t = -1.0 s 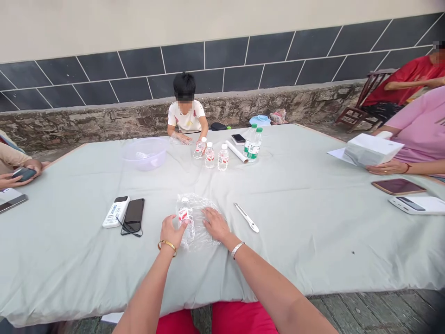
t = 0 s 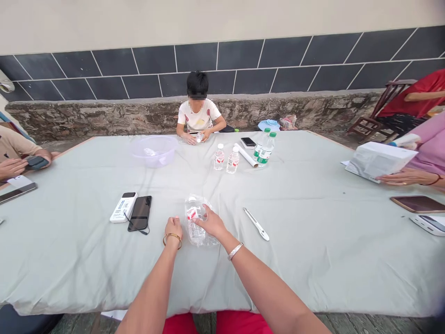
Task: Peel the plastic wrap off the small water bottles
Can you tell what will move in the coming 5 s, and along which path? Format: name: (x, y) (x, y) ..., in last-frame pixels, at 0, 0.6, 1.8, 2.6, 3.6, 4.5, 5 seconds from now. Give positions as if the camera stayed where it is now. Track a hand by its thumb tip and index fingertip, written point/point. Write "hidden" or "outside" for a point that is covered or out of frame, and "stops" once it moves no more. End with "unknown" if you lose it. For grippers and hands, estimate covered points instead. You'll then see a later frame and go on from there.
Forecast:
small water bottle with red and white label: (195, 222) (199, 218) (217, 201) (225, 194) (225, 194) (210, 172) (208, 158)
clear plastic wrap: (200, 223) (202, 223) (192, 217) (196, 234) (192, 209) (188, 205) (174, 180)
left hand: (178, 216)/(180, 221) (179, 214)/(181, 224) (176, 236)/(175, 239) (203, 257)/(198, 254) (191, 204)/(189, 211) (187, 200)/(186, 207) (176, 176)/(173, 178)
right hand: (190, 220)/(200, 204) (196, 218)/(206, 203) (215, 206)/(217, 196) (205, 227)/(196, 230) (191, 221)/(187, 215) (207, 182)/(215, 176) (208, 174)/(211, 169)

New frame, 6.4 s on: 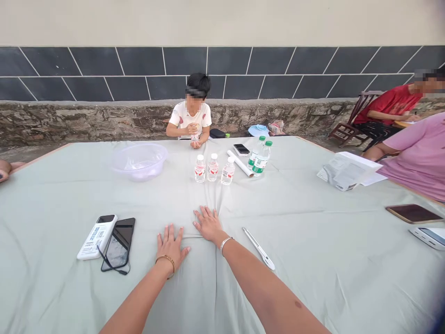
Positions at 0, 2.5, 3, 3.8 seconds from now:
small water bottle with red and white label: (195, 137) (192, 248) (214, 272) (217, 281)
clear plastic wrap: hidden (197, 243) (210, 252) (210, 258)
white utility knife: (259, 249) (259, 249) (257, 249) (237, 289)
left hand: (186, 246)/(180, 228) (184, 311)/(176, 282) (214, 280)/(211, 256) (211, 280)/(200, 254)
right hand: (194, 222)/(194, 211) (195, 254)/(203, 261) (247, 250)/(250, 240) (240, 273)/(225, 269)

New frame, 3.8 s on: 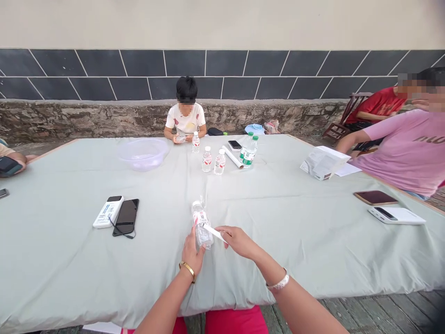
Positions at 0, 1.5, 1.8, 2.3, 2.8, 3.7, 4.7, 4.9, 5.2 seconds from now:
small water bottle with red and white label: (202, 225) (203, 222) (202, 221) (203, 223) (204, 222) (202, 219) (186, 221) (179, 222) (183, 219)
clear plastic wrap: (202, 228) (203, 224) (204, 224) (205, 227) (207, 227) (206, 225) (200, 229) (194, 227) (184, 226)
white utility knife: (218, 235) (232, 220) stops
left hand: (202, 243)/(194, 226) (198, 228)/(194, 224) (199, 225)/(193, 221) (209, 226)/(195, 216) (209, 225)/(197, 218) (207, 228)/(207, 221) (187, 224)/(183, 215) (172, 222)/(172, 220) (175, 221)/(174, 219)
right hand: (224, 232)/(213, 232) (212, 223)/(216, 221) (217, 228)/(215, 224) (219, 228)/(218, 220) (215, 241)/(212, 245) (217, 232)/(212, 221) (215, 227)/(202, 224) (219, 222)/(210, 217) (178, 219)/(184, 210)

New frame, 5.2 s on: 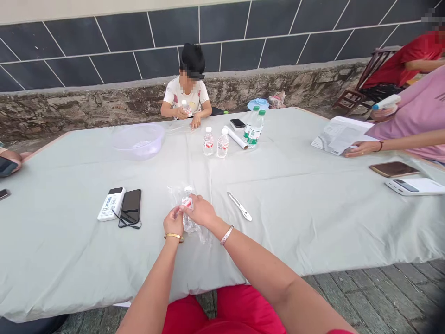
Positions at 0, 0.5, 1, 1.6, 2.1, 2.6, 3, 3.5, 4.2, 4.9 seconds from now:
small water bottle with red and white label: (188, 207) (204, 198) (212, 195) (214, 190) (218, 182) (218, 181) (218, 181) (218, 181) (219, 182) (196, 147)
clear plastic wrap: (191, 213) (189, 213) (183, 214) (176, 211) (159, 221) (192, 268) (182, 212) (193, 213) (187, 202) (142, 140)
left hand: (181, 209)/(180, 207) (167, 212)/(167, 208) (162, 229)/(158, 220) (158, 239)/(163, 242) (180, 241)/(185, 239) (202, 249)/(202, 251) (164, 205)/(161, 202) (184, 201)/(188, 211) (185, 196)/(182, 196) (143, 135)/(140, 139)
right hand: (183, 207)/(189, 197) (200, 205)/(201, 192) (209, 203)/(210, 187) (211, 197)/(219, 179) (212, 188)/(221, 175) (185, 232)/(180, 244) (206, 221)/(198, 218) (203, 208)/(200, 205) (218, 193)/(225, 184) (194, 155)/(201, 149)

